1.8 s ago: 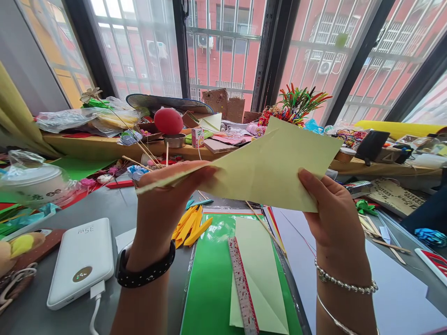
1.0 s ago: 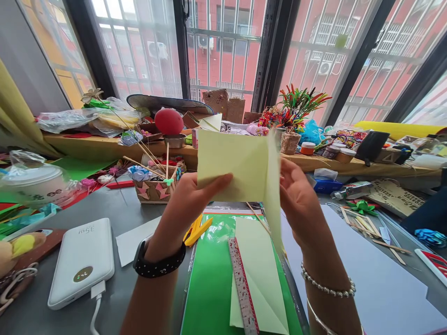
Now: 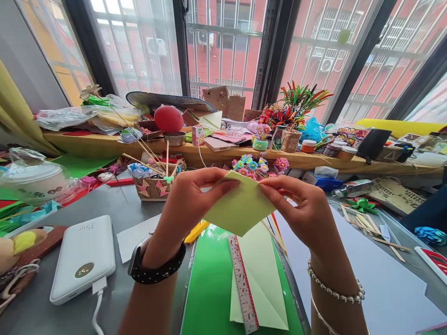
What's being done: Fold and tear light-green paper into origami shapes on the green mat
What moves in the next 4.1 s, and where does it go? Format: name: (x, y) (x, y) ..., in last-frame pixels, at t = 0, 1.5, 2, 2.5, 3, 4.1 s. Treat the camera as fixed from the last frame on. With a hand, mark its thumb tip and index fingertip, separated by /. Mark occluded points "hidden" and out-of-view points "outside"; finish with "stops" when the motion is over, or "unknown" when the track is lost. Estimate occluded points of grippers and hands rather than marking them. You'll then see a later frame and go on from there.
light-green paper sheet: (240, 202) (235, 188) (229, 193) (234, 187) (245, 202) (254, 191)
left hand: (238, 181)/(239, 181) (229, 177)/(225, 156) (216, 164)/(217, 163) (225, 172)/(221, 158) (265, 217)/(249, 163) (251, 178)/(245, 173)
right hand: (266, 190)/(256, 189) (255, 190)/(251, 194) (260, 195)/(254, 194) (259, 188)/(257, 191) (249, 196)/(262, 204) (264, 182)/(262, 173)

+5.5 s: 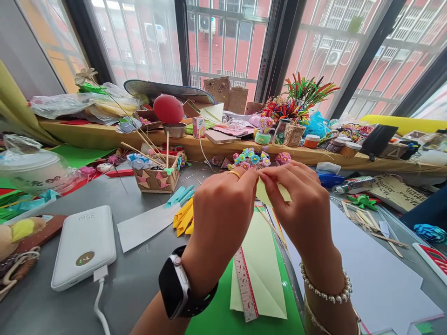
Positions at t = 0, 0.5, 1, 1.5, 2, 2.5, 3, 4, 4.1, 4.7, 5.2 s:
light-green paper sheet: (263, 192) (263, 192) (265, 195) (266, 199) (266, 199) (246, 266) (254, 281) (255, 275) (255, 278) (260, 280) (263, 281)
left hand: (255, 181)/(255, 180) (256, 179)/(254, 177) (255, 180)/(254, 180) (257, 182)/(255, 185) (255, 183)/(254, 184) (244, 227)/(253, 236) (251, 228)/(259, 237) (248, 234)/(247, 242) (248, 234)/(248, 242) (253, 234)/(252, 239) (255, 233)/(252, 237)
right hand: (266, 177)/(258, 177) (268, 179)/(258, 176) (267, 179)/(258, 177) (267, 180)/(258, 178) (267, 182)/(259, 179) (260, 232)/(258, 241) (265, 233)/(260, 242) (266, 239)/(264, 245) (266, 237)/(264, 245) (271, 238)/(269, 243) (274, 240)/(271, 242)

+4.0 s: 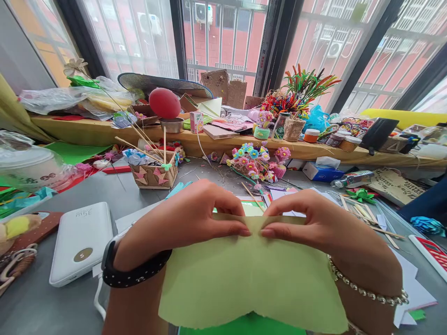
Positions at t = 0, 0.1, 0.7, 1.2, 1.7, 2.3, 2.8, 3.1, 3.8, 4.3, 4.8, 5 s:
light-green paper sheet: (253, 270) (253, 273) (258, 274) (262, 275) (254, 267) (255, 275) (256, 275) (257, 275) (251, 212) (244, 194) (244, 197) (244, 192)
left hand: (246, 228)/(246, 236) (247, 229)/(247, 237) (251, 229)/(250, 234) (253, 228)/(250, 231) (250, 228)/(244, 229) (250, 225)/(243, 229) (252, 227)/(243, 232) (251, 227)/(244, 231) (218, 173)/(211, 145) (212, 162)/(208, 161) (206, 158)/(202, 152) (207, 163)/(206, 157)
right hand: (264, 233)/(262, 239) (264, 231)/(262, 239) (270, 232)/(268, 238) (272, 234)/(270, 236) (274, 240)/(274, 240) (276, 240)/(278, 237) (277, 239)/(278, 237) (274, 234)/(275, 235) (277, 202)/(273, 203) (272, 200)/(273, 203) (275, 194)/(270, 197) (274, 192)/(270, 194)

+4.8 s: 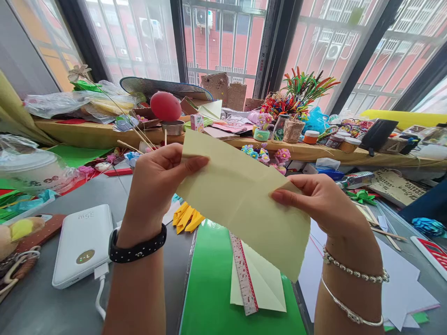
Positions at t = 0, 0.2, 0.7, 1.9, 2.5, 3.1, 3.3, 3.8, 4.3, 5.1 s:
light-green paper sheet: (243, 199) (243, 194) (244, 195) (245, 190) (243, 170) (245, 179) (247, 184) (242, 196) (245, 192) (246, 193)
left hand: (206, 160)/(202, 154) (207, 165)/(206, 159) (205, 169)/(204, 162) (206, 167)/(204, 158) (198, 150)/(205, 145) (245, 178)/(245, 171) (239, 176)/(241, 171) (239, 175)/(248, 166) (243, 174)/(246, 177) (243, 176)/(245, 178)
right hand: (274, 196)/(269, 198) (273, 193)/(269, 195) (275, 192)/(271, 195) (272, 186)/(267, 187) (270, 175)/(265, 174) (261, 174)/(253, 170) (266, 174)/(257, 168) (253, 179)/(249, 178) (255, 177)/(250, 177) (259, 180)/(254, 180)

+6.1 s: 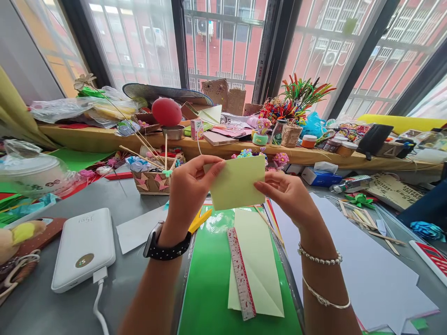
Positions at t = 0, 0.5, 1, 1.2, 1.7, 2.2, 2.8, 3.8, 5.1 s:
light-green paper sheet: (238, 182) (252, 185) (248, 184) (244, 189) (246, 196) (249, 184) (252, 182) (251, 179) (253, 177)
left hand: (223, 166)/(224, 165) (252, 205)/(256, 156) (257, 201)/(254, 158) (258, 199)/(252, 160) (235, 179)/(235, 176) (236, 176)/(232, 168) (237, 176)/(232, 163) (240, 175)/(223, 159) (240, 174)/(233, 165)
right hand: (258, 184)/(252, 179) (254, 184)/(253, 188) (251, 183)/(260, 195) (254, 181)/(255, 191) (264, 181)/(265, 182) (271, 175)/(271, 170) (275, 170)/(273, 169) stops

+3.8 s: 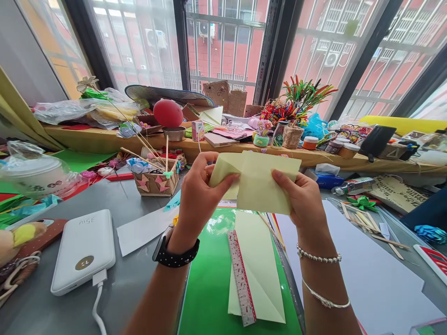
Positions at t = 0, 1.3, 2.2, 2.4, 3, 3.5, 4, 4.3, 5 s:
left hand: (241, 178)/(224, 162) (241, 177)/(235, 168) (242, 181)/(235, 168) (243, 181)/(234, 168) (241, 179)/(227, 164) (241, 179)/(224, 164) (235, 176)/(226, 162) (236, 179)/(229, 163) (238, 181)/(220, 162)

